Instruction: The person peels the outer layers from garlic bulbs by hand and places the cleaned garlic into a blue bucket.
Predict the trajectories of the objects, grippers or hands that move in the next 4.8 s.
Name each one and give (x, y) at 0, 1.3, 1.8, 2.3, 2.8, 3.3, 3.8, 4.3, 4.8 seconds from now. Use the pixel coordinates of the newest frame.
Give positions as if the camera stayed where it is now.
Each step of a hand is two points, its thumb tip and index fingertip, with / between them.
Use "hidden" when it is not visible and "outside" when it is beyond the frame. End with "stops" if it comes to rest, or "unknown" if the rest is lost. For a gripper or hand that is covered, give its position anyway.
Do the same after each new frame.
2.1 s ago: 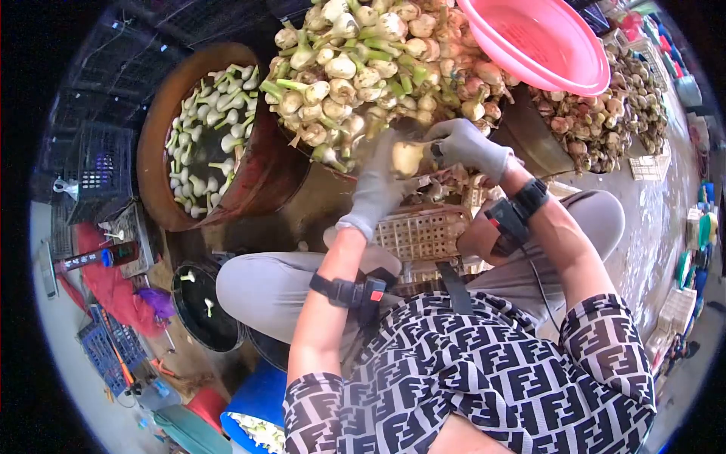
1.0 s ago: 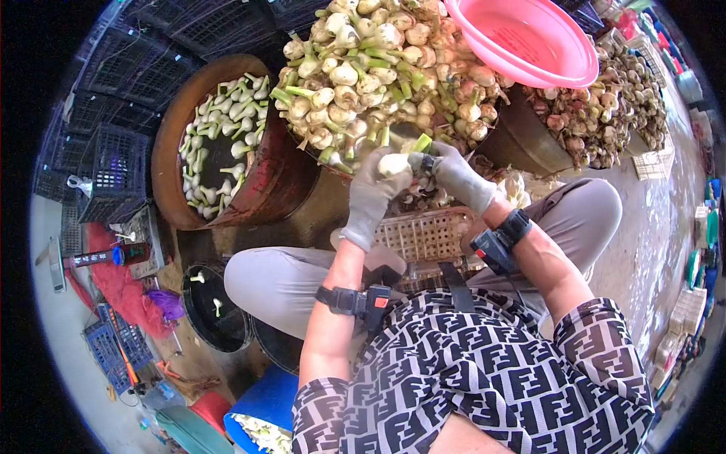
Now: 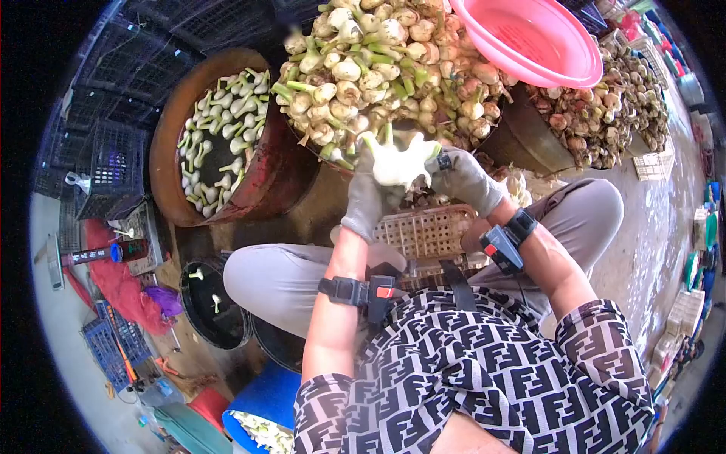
garlic bulb with green stem: (389, 167) (420, 196) (271, 129) hidden hidden hidden hidden hidden hidden
garlic bulb with green stem: hidden hidden hidden hidden (408, 161) (405, 169) (403, 173) (395, 172) (395, 172)
small dark-handled knife: (441, 162) (440, 178) (439, 170) (437, 162) (435, 153) (423, 165) (425, 170) (432, 170) (454, 151)
left hand: (373, 153)/(393, 154) (423, 191)/(420, 186) (262, 144)/(252, 131) (327, 153)/(327, 144) (416, 177)/(401, 146) (415, 183)/(400, 154) (404, 173)/(405, 163) (380, 157)/(395, 168) (399, 166)/(395, 161)
right hand: (429, 175)/(426, 173) (441, 183)/(440, 171) (468, 182)/(469, 179) (437, 157)/(434, 154) (414, 147)/(414, 151) (411, 160)/(414, 161) (420, 168)/(415, 162) (423, 179)/(416, 170) (436, 169)/(440, 159)

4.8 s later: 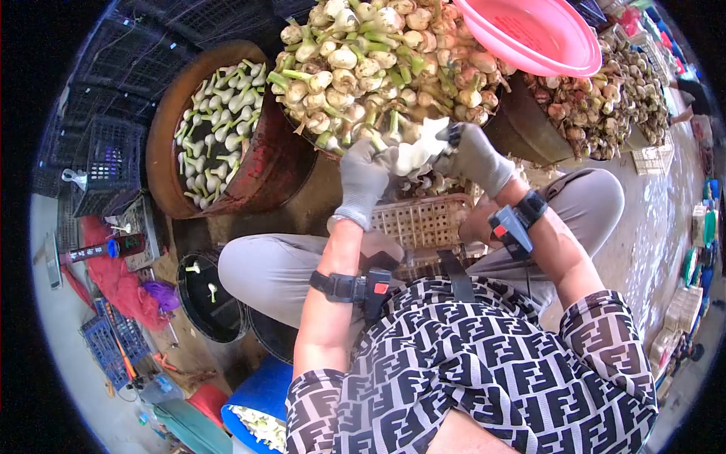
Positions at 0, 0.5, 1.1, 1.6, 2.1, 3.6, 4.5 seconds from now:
garlic bulb with green stem: (391, 158) (316, 129) (329, 164) (352, 169) hidden hidden hidden
garlic bulb with green stem: hidden hidden hidden hidden (393, 147) (380, 160) hidden
small dark-handled knife: (451, 136) hidden hidden hidden (408, 139) hidden hidden
left hand: (396, 152)/(392, 147) (289, 137)/(305, 125) (307, 145)/(322, 147) (334, 146)/(346, 149) (399, 158)/(387, 138) (391, 162)/(384, 156) (216, 285)/(218, 281)
right hand: (433, 154)/(437, 145) (525, 163)/(524, 157) (394, 125)/(400, 115) (396, 142)/(394, 141) (397, 137)/(399, 139) (419, 161)/(413, 156) (405, 140)/(395, 137)

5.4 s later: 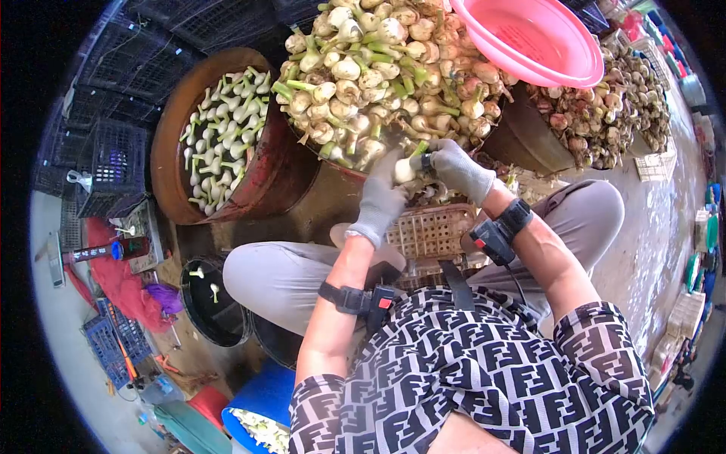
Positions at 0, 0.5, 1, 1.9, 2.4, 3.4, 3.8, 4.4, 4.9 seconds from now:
garlic bulb with green stem: (405, 169) (393, 168) (394, 167) (205, 202) hidden hidden hidden hidden hidden
garlic bulb with green stem: hidden hidden hidden hidden hidden (404, 163) (398, 169) (379, 161) (356, 161)
left hand: (414, 182)/(400, 152) (379, 156)/(398, 156) (372, 157)/(377, 151) (174, 195)/(196, 180) (259, 319)/(259, 319) (412, 179)/(396, 137) (407, 183)/(392, 141) (350, 157)/(383, 159) (367, 154)/(366, 150)
right hand: (412, 160)/(412, 162) (420, 168)/(413, 153) (435, 176)/(426, 175) (525, 169)/(525, 164) (378, 153)/(364, 142) (410, 151)/(415, 141) (408, 158)/(407, 158) (412, 164)/(408, 162) (416, 158)/(403, 153)

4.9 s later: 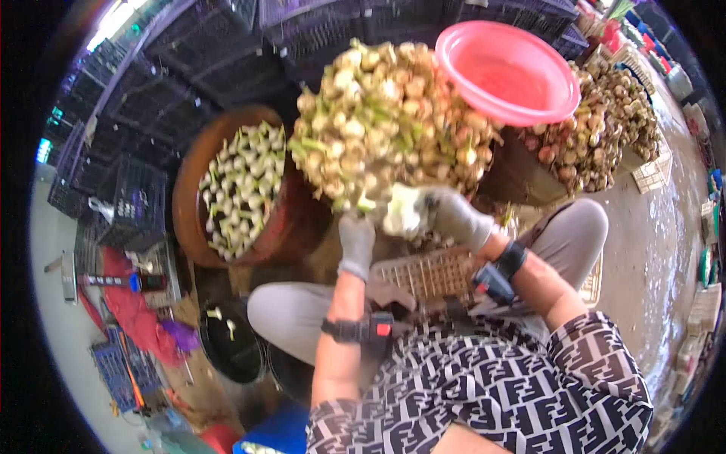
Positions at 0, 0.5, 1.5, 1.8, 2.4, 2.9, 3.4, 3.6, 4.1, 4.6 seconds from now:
garlic bulb with green stem: (365, 211) (362, 204) (268, 173) hidden hidden hidden hidden hidden hidden hidden
garlic bulb with green stem: hidden hidden hidden hidden (388, 202) (394, 208) (395, 213) (394, 212) (387, 221) (381, 229)
small dark-handled knife: hidden hidden hidden hidden (419, 201) (417, 209) (414, 218) (415, 218) (408, 229) (402, 239)
left hand: (374, 205)/(373, 202) (342, 203)/(360, 194) (263, 186)/(278, 174) (301, 191)/(314, 181) (383, 202)/(386, 197) (395, 216)/(384, 201) (396, 214)/(393, 208) (393, 213)/(392, 205) (386, 211)/(394, 209) (362, 211)/(379, 215)
right hand: (415, 206)/(404, 203) (461, 191)/(461, 178) (410, 187)/(406, 190) (396, 215)/(399, 210) (406, 198)/(404, 190) (412, 212)/(412, 208) (402, 212)/(406, 213) (405, 212)/(403, 212) (406, 221)/(395, 217) (394, 238)/(390, 236)

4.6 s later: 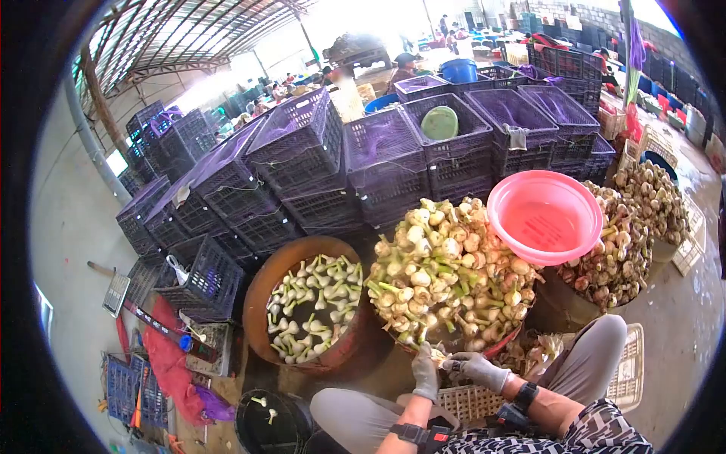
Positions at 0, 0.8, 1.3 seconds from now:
garlic bulb with green stem: (438, 358) (450, 373) (464, 354)
small dark-handled knife: (454, 365) (467, 356) (475, 349)
left hand: (424, 343)/(437, 347) (433, 355)/(455, 358) (457, 351)/(454, 345)
right hand: (447, 364)/(444, 363) (451, 375)/(442, 366) (468, 350)/(459, 350)

